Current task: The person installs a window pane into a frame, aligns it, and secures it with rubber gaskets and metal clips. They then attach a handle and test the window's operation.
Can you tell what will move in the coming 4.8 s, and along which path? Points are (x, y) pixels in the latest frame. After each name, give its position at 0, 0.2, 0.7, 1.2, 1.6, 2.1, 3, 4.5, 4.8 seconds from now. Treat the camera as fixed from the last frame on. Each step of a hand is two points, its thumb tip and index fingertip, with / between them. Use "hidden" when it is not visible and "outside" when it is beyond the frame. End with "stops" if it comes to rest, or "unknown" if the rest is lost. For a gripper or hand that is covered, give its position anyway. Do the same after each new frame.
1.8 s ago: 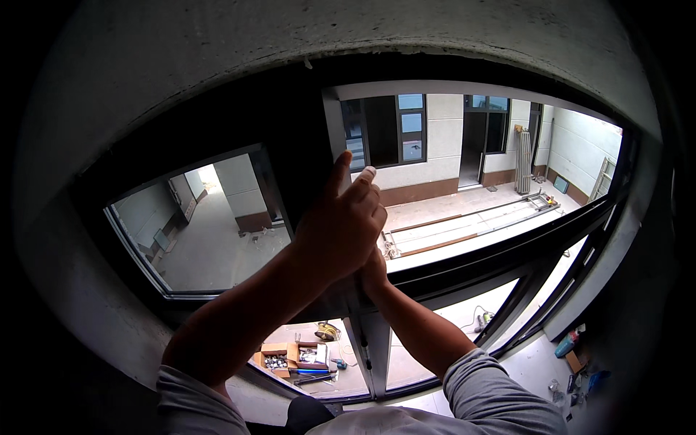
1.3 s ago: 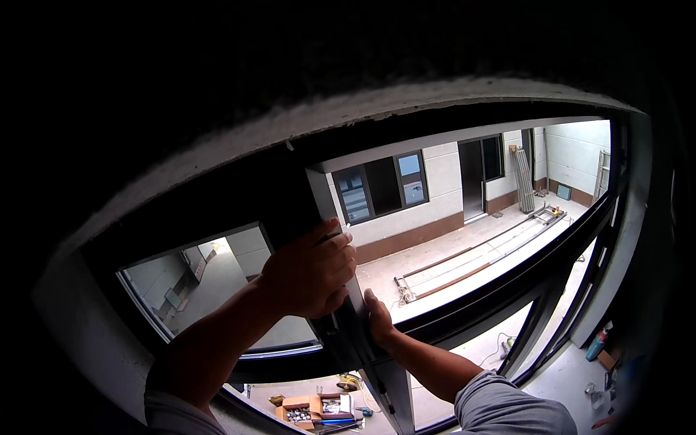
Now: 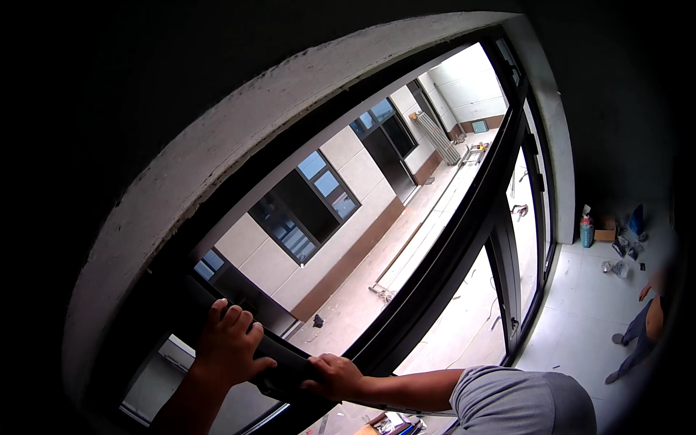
short dark glazing bead: (264, 340) (265, 342) (250, 343) (266, 338) (268, 340) (305, 347) (588, 347) hidden hidden
left hand: (274, 363)/(254, 330) (272, 364)/(251, 332) (265, 331)/(231, 311) (247, 318)/(240, 310) (245, 318)/(242, 314) (284, 301)/(269, 296) (282, 370)/(277, 392) (287, 361)/(287, 383) (287, 360)/(287, 382)
right hand: (303, 384)/(311, 361) (302, 383)/(307, 362) (290, 349)/(285, 362) (298, 343)/(302, 362) (300, 361)/(304, 354) (342, 371)/(348, 358) (580, 365)/(580, 369) (347, 376)/(345, 372) (346, 373)/(346, 367)

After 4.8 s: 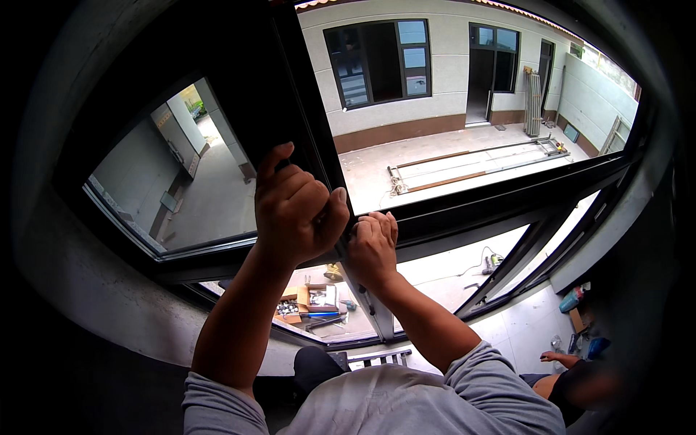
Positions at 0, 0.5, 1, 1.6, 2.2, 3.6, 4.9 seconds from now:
long dark glazing bead: (498, 5) (498, 5) (498, 5) (503, 9) (498, 18) (514, 151) hidden
left hand: (335, 189)/(317, 217) (339, 191)/(320, 220) (338, 190)/(320, 219) (345, 189)/(328, 214) (345, 190)/(331, 212) (321, 185)/(303, 206) (312, 193)/(300, 211)
right hand: (354, 236)/(358, 229) (376, 291)/(374, 278) (426, 273)/(430, 271) (542, 29)/(505, 10) (527, 3)/outside (539, 135)/(523, 127) (560, 252)/(552, 250)

